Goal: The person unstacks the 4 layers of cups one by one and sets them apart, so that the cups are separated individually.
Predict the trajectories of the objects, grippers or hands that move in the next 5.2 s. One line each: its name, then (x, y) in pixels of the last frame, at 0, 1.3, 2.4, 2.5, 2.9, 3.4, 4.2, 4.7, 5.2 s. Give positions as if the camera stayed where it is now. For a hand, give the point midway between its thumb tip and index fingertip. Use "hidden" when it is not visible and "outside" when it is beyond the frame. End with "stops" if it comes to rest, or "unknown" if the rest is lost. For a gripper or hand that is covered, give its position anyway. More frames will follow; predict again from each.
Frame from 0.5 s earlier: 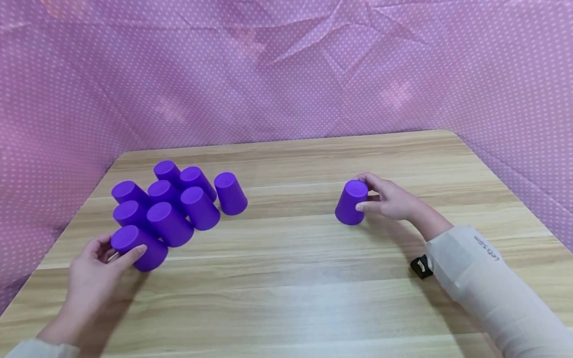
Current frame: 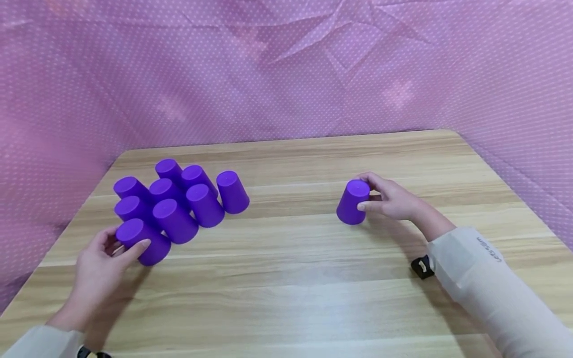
purple plastic cup: (354, 202) (350, 202) (315, 195) (310, 195) (294, 197) (271, 198) (244, 202) (232, 205) (229, 206)
purple plastic cup: (233, 192) (233, 192) (233, 192) (233, 192) (233, 192) (233, 192) (233, 192) (229, 181) (231, 178)
right hand: (351, 195) (347, 196) (311, 187) (307, 187) (288, 189) (264, 190) (235, 195) (223, 199) (220, 199)

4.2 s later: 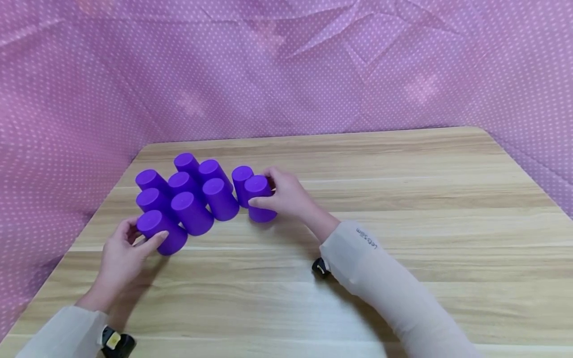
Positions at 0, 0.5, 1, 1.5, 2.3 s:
purple plastic cup: (260, 199) (248, 201) (245, 202) (247, 202) hidden
purple plastic cup: (244, 185) (245, 178) (246, 174) stops
right hand: (251, 191) (239, 195) stops

